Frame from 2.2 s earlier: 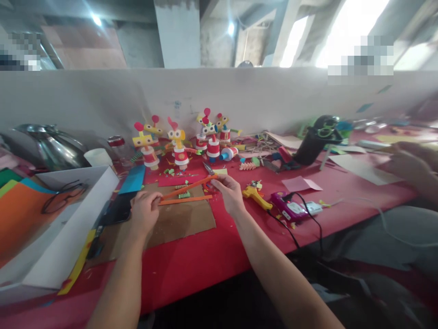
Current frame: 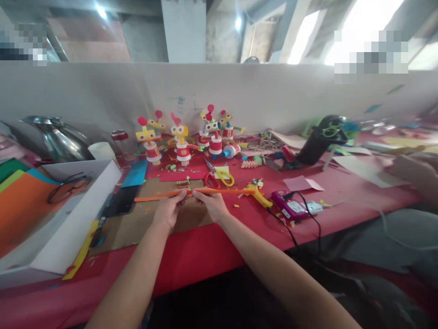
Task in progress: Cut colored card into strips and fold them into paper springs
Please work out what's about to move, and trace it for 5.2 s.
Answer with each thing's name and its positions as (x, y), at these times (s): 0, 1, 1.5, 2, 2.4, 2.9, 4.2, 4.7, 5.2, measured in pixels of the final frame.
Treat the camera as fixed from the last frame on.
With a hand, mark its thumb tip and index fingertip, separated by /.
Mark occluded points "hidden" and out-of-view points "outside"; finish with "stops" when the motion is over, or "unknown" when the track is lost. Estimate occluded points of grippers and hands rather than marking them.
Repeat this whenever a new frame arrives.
orange card strip: (204, 191) (172, 198) (172, 204) (173, 204) (175, 203) stops
red card strip: (182, 175) (182, 175) (182, 175) (182, 175) (182, 175) (182, 175) (185, 164) (175, 180) (170, 193)
right hand: (194, 192)/(194, 194) (207, 196)/(206, 197) (210, 198)/(207, 192) (212, 194)/(208, 193) (213, 195)/(209, 194) (218, 194)/(214, 192) (198, 168)/(198, 167) (187, 191)/(186, 193) (203, 195)/(205, 188)

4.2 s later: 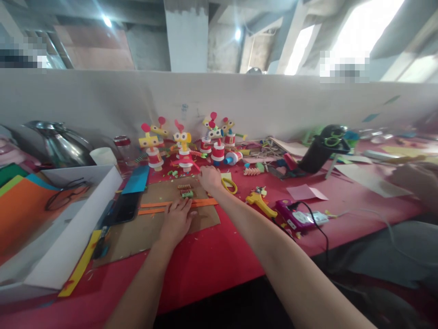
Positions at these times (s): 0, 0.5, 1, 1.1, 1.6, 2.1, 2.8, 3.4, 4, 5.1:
red card strip: (188, 171) (179, 190) (174, 203) (179, 205) (183, 225) (185, 219) (183, 225) (183, 224) (182, 224) (179, 226)
left hand: (193, 212)/(193, 201) (187, 200)/(188, 192) (176, 197)/(173, 198) (167, 196)/(162, 197) (151, 225)/(154, 218) (169, 223)/(178, 219) (172, 231)/(181, 228) (177, 225)/(172, 231) (159, 225)/(154, 233) (169, 245)/(171, 230)
right hand: (201, 175)/(201, 174) (191, 200)/(190, 202) (207, 204)/(208, 196) (210, 206)/(212, 198) (212, 217)/(209, 214) (217, 212)/(211, 212) (201, 226)/(200, 228) (206, 220)/(208, 223) (208, 220)/(214, 224) (190, 242)/(187, 228)

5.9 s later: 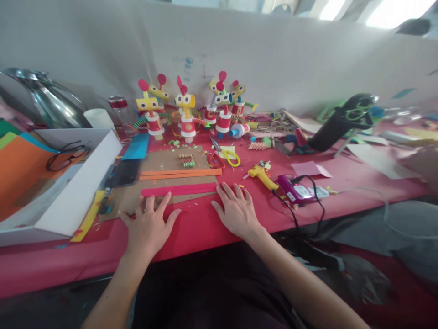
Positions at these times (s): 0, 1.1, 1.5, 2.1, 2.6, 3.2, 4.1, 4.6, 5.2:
red card strip: (180, 190) (180, 189) (181, 190) (181, 191) (180, 191) (179, 190) (173, 194) stops
left hand: (176, 210)/(169, 194) (185, 188)/(187, 185) (186, 188)/(192, 186) (187, 190)/(194, 191) (194, 190)/(197, 190) (189, 191)/(193, 193) (153, 196)/(163, 196) (143, 200)/(152, 192) (145, 199)/(152, 195)
right hand: (213, 201)/(217, 186) (205, 192)/(202, 183) (208, 184)/(201, 182) (212, 185)/(205, 186) (211, 188)/(208, 189) (196, 200)/(194, 185) stops

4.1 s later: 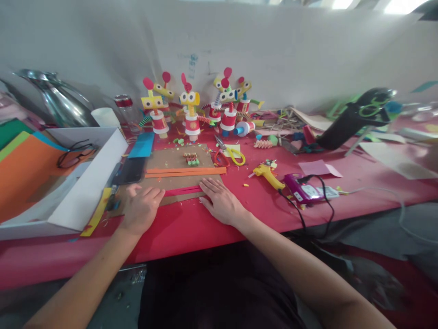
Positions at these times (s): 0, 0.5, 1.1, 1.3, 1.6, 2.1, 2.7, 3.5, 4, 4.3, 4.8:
red card strip: (178, 192) (176, 191) (176, 192) (176, 192) (177, 192) (177, 192) (181, 191) (175, 178) (172, 183) stops
left hand: (158, 194)/(167, 194) (149, 198)/(157, 190) (150, 197)/(157, 193) (149, 199)/(156, 194) (167, 207)/(161, 190) (168, 207)/(169, 191) (170, 203)/(169, 192) (193, 169)/(196, 171) (193, 174)/(197, 172) (196, 176)/(203, 171) (196, 176)/(203, 172)

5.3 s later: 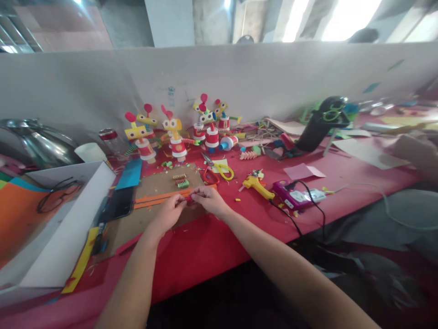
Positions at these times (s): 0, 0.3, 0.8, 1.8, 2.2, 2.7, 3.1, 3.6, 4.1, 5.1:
red card strip: (163, 218) (165, 219) (169, 217) (175, 219) (171, 223) (167, 225) stops
left hand: (187, 201)/(187, 205) (191, 204)/(185, 211) (190, 208)/(185, 209) (172, 220)/(176, 219) (155, 231)/(167, 223) (143, 242)/(161, 229) (136, 248)/(152, 234) (163, 247)/(164, 227) (133, 246)/(146, 237) (137, 247)/(149, 239)
right hand: (189, 196)/(190, 196) (190, 197)/(192, 195) (195, 197)/(195, 196) (209, 200)/(206, 198) (209, 201)/(205, 200) (210, 201)/(204, 200) (209, 202)/(201, 200) (195, 217)/(185, 211) (181, 232)/(177, 219) (191, 229)/(183, 218)

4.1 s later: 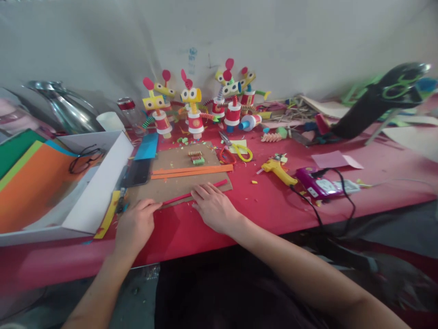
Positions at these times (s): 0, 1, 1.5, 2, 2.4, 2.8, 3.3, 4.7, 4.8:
red card strip: (179, 198) (181, 198) (192, 195) (196, 191) stops
yellow hot glue gun: (278, 170) (278, 170) (278, 170) (278, 170) (275, 166) (259, 164) (245, 177) (242, 179) (248, 176)
left hand: (151, 211)/(162, 205) (154, 212)/(165, 206) (204, 191)/(206, 190) (212, 183)/(211, 186) stops
right hand: (195, 204)/(192, 193) (205, 203)/(197, 192) (217, 193)/(210, 191) (233, 177)/(224, 175) (275, 174)/(279, 163) (257, 175)/(258, 177) (242, 184)/(244, 194) (239, 186)/(242, 189) (243, 184)/(245, 186)

